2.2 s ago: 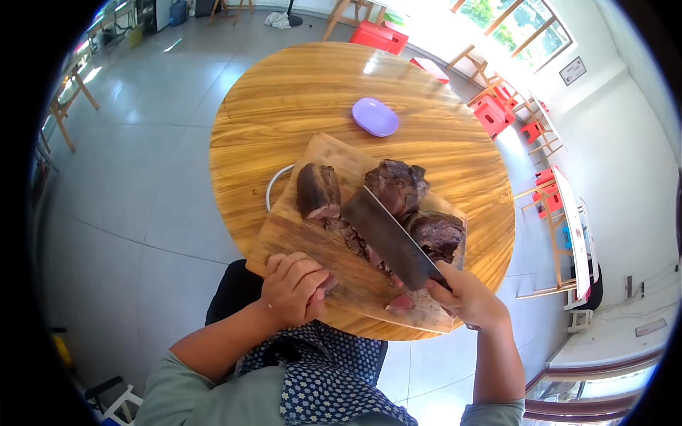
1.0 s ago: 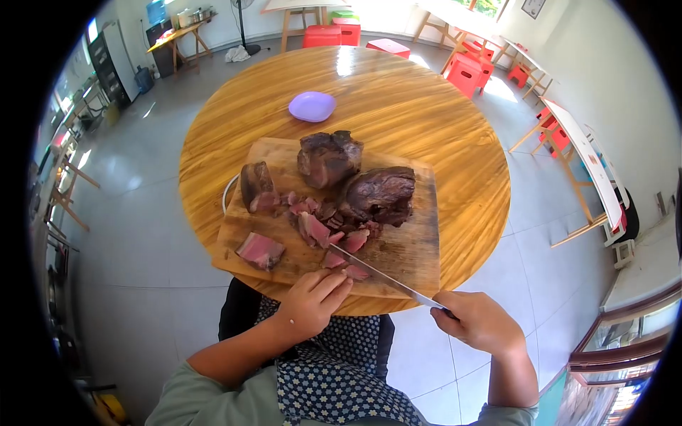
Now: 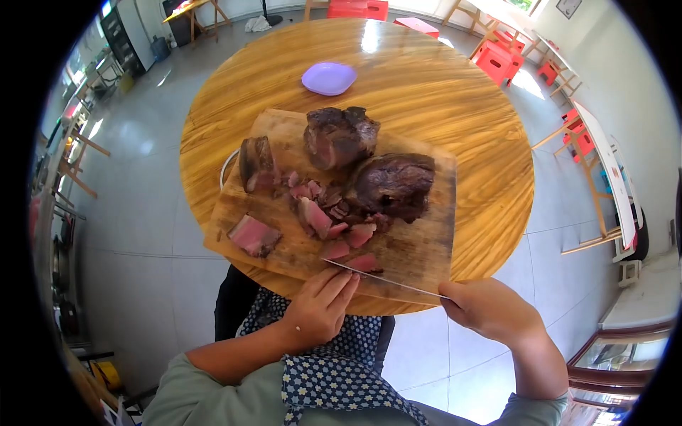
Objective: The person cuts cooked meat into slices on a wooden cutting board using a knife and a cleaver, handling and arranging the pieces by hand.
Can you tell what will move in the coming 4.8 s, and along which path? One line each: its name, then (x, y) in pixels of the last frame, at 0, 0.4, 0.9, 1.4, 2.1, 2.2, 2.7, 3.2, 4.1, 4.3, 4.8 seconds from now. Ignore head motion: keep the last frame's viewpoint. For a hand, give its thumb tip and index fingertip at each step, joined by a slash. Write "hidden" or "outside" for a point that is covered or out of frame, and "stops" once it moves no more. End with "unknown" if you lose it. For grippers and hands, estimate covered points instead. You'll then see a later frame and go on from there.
steel cleaver: (388, 281) (422, 261) (469, 254) (475, 245) (448, 237) (451, 237) (455, 238) (458, 239) (475, 231) (481, 224) (483, 208)
thin pink meat slice: (362, 263) (371, 257) (377, 267) (391, 359) hidden hidden hidden hidden (308, 261) (367, 269) (384, 255)
left hand: (342, 304)/(354, 277) (337, 297)/(351, 276) (370, 267)/(372, 259) (369, 349)/(367, 351) unknown
right hand: (445, 303)/(451, 298) (466, 304)/(470, 299) (454, 310)/(452, 311) (452, 297)/(452, 293) (434, 299)/(435, 290) (437, 298)/(438, 289) (436, 300)/(435, 296) (442, 296)/(443, 284) (455, 281)/(458, 264) (461, 268)/(461, 261) (463, 249)/(460, 245)

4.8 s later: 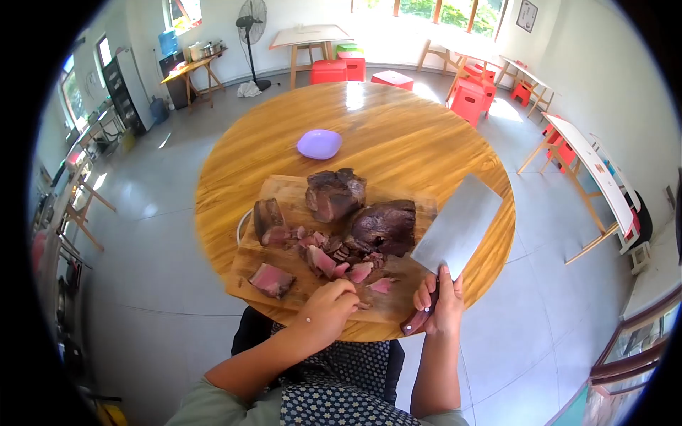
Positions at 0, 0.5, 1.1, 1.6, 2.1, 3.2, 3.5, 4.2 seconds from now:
steel cleaver: (457, 231) (455, 230) (455, 231) (454, 232) (454, 231) (430, 208) (285, 277) (283, 280)
long fat-edged meat slice: (323, 261) (318, 244) (314, 224) (320, 230) stops
oval pink meat slice: (360, 272) (360, 272) (360, 272) (352, 263) (332, 250) stops
left hand: (355, 310)/(358, 301) (325, 273)/(331, 261) (322, 259)/(327, 252) (343, 286)/(352, 275) (329, 276)/(334, 261) (278, 298)/(263, 276) (283, 298)/(278, 284) (282, 296)/(278, 285)
right hand: (447, 268)/(444, 265) (447, 267)/(444, 264) (447, 270)/(446, 261) (445, 270)/(444, 263) (446, 270)/(443, 263) (447, 264)/(440, 253) (335, 295)/(336, 286) (336, 305)/(336, 293)

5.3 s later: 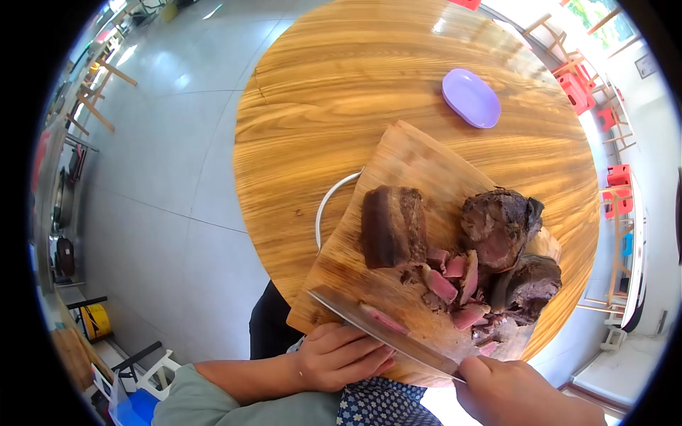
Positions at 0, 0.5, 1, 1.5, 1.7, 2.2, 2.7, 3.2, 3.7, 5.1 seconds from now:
steel cleaver: (388, 337) (400, 339) (416, 306) (400, 352) (393, 351) (418, 360) (341, 322) (364, 325) (446, 321) (368, 339)
small pink block of meat: (379, 322) (384, 340) (381, 347) (382, 340) (384, 331) (385, 329) (377, 325) (381, 338) (387, 353) (373, 327)
right hand: (465, 390)/(473, 384) (458, 390)/(469, 382) (453, 365)/(469, 352) (455, 406)/(472, 397) (457, 403)/(468, 395) (489, 413)/(492, 399) (427, 376)/(434, 365) (430, 377)/(440, 363) (480, 373)/(491, 355) (444, 383)/(450, 375)

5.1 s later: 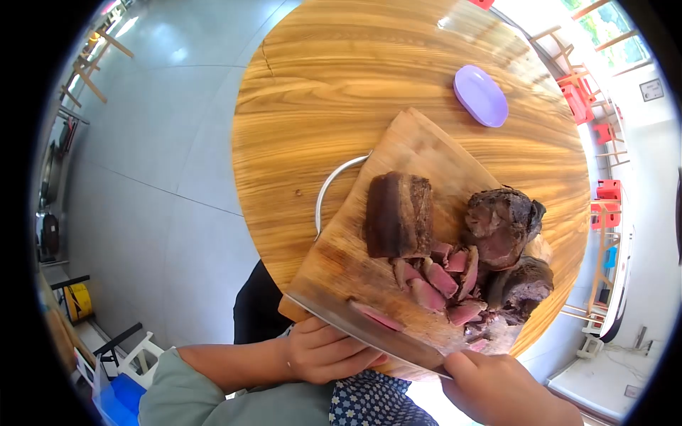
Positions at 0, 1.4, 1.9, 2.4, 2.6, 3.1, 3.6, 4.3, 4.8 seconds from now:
steel cleaver: (368, 332) (449, 342) (392, 357) (404, 356) (373, 340) (397, 350) (417, 286) (383, 353) (393, 352)
small pink block of meat: (373, 319) (378, 335) (372, 326) (371, 323) (365, 321) (372, 324) (372, 333) (370, 330) (368, 325)
right hand: (445, 379)/(451, 370) (477, 398)/(490, 390) (452, 406)/(464, 400) (475, 412)/(481, 400) (449, 388)/(457, 375) (462, 401)/(467, 390) (453, 359)/(466, 347) (444, 408)/(459, 400) (466, 404)/(467, 386)

